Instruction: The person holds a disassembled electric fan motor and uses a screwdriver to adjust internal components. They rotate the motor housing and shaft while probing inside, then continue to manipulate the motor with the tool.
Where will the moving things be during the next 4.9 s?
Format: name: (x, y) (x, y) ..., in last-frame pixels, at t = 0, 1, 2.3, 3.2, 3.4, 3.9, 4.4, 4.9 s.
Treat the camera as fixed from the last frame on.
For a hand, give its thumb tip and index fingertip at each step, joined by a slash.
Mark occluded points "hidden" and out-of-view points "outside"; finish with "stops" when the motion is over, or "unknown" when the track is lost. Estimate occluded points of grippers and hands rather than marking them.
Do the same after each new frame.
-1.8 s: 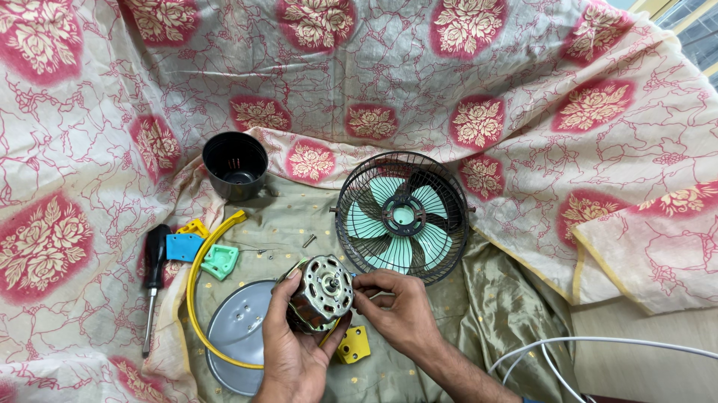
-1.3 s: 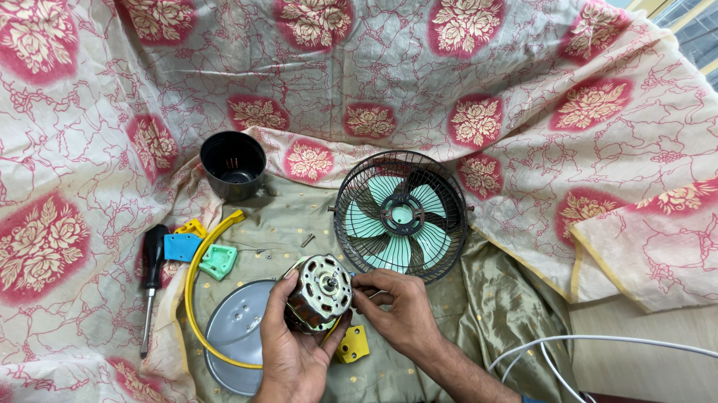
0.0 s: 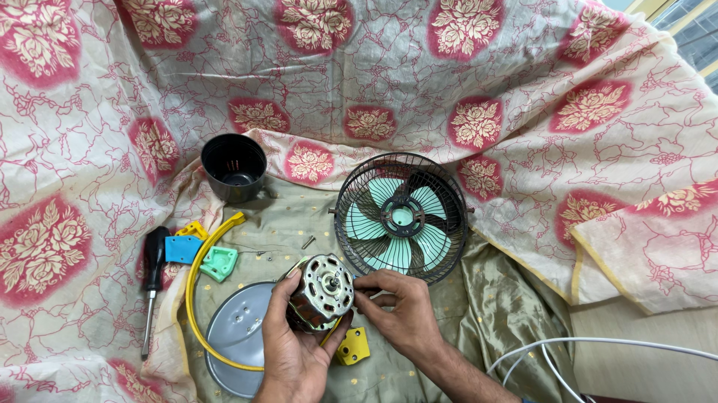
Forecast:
metal electric fan motor: (322, 291) (311, 282) (304, 278) (313, 287) (319, 288) (318, 287) (323, 285) (331, 289)
left hand: (289, 274)/(310, 272) (274, 272)/(305, 260) (262, 271)/(299, 258) (280, 276)/(308, 267) (288, 273)/(309, 271) (294, 268)/(308, 270) (321, 271)/(325, 273) (344, 290)/(327, 264)
right hand: (356, 296)/(353, 282) (348, 300)/(344, 262) (354, 301)/(342, 270) (351, 290)/(349, 276) (353, 292)/(350, 275) (351, 294)/(346, 277) (363, 286)/(352, 292) (369, 284)/(351, 294)

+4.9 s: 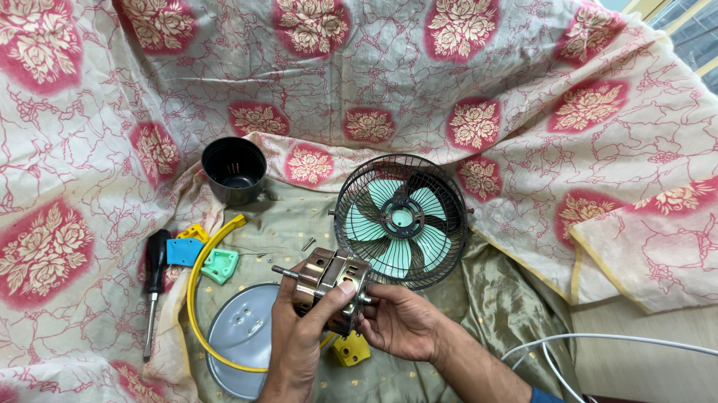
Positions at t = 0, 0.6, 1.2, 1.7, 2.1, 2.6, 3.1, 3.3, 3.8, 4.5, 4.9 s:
metal electric fan motor: (331, 289) (338, 289) (338, 287) (323, 285) (327, 285) (327, 282) (318, 280) (317, 282) (314, 277) (320, 274) (324, 277)
left hand: (343, 289)/(327, 263) (355, 292)/(333, 256) (350, 291)/(333, 259) (305, 269)/(314, 261) (315, 267)/(323, 261) (299, 265)/(318, 258) (278, 269)/(311, 258) (276, 270)/(312, 257) (272, 270)/(310, 256) (277, 268)/(318, 253) (280, 269)/(318, 254)
right hand: (369, 284)/(351, 294) (370, 286)/(354, 296) (376, 275)/(362, 281) (360, 291)/(359, 276) (362, 292)/(360, 276) (361, 289)/(358, 271) (358, 279)/(354, 269) (357, 279)/(354, 270) (364, 282)/(356, 270) (371, 288)/(356, 259) (381, 288)/(357, 253)

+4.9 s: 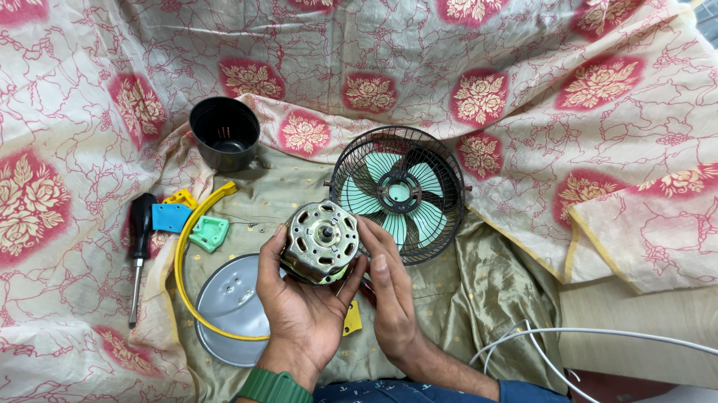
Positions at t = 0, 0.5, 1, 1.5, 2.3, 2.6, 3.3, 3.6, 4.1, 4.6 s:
right hand: (382, 256)/(357, 220) (363, 246)/(359, 227) (357, 243)/(356, 233) (366, 238)/(367, 234) (363, 236)/(359, 221) (360, 238)/(357, 222) (354, 245)/(351, 226) stops

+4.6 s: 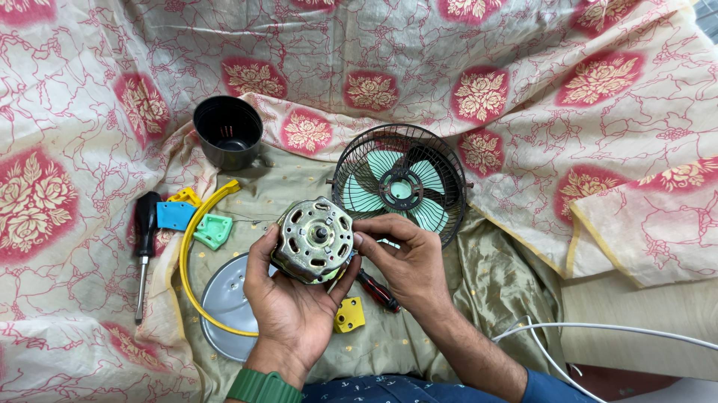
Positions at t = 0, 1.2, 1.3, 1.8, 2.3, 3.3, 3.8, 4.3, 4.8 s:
metal electric fan motor: (314, 240) (318, 240) (319, 240) (319, 239) (321, 248) (332, 247) (319, 240) (313, 240) (309, 241)
left hand: (267, 231)/(310, 216) (284, 228)/(307, 213) (288, 226)/(308, 216) (299, 227)/(312, 214) (340, 241)/(318, 222) (354, 249)/(322, 213) (303, 228)/(313, 213) (283, 228)/(299, 212) (271, 230)/(299, 217)
right hand: (357, 241)/(354, 226) (356, 246)/(355, 229) (355, 248)/(355, 231) (359, 245)/(353, 238) (360, 256)/(344, 250) (366, 249)/(349, 249) (365, 246)/(352, 236) (368, 235)/(354, 224) (363, 239)/(350, 226)

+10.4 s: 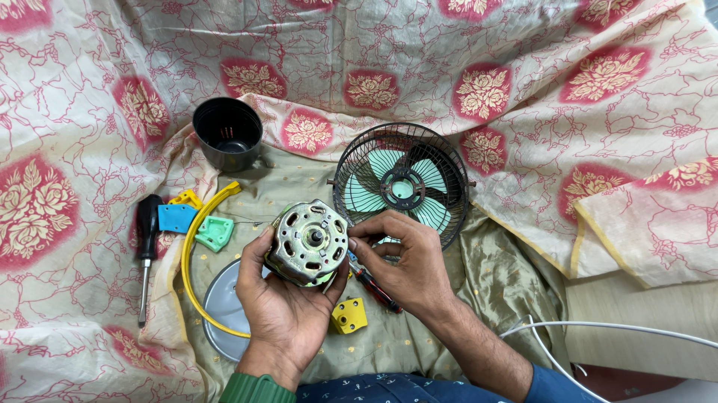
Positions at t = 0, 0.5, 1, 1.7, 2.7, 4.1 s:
metal electric fan motor: (307, 243) (305, 242) (301, 241) (305, 245) (313, 251) (337, 255)
left hand: (262, 233)/(299, 217) (260, 232)/(297, 216) (254, 234)/(288, 218) (260, 239)/(295, 221) (273, 237)/(303, 224) (363, 284)/(325, 208)
right hand: (353, 242)/(351, 230) (353, 245)/(347, 226) (363, 242)/(352, 236) (353, 245)/(346, 233) (357, 252)/(354, 239) (382, 210)/(324, 238)

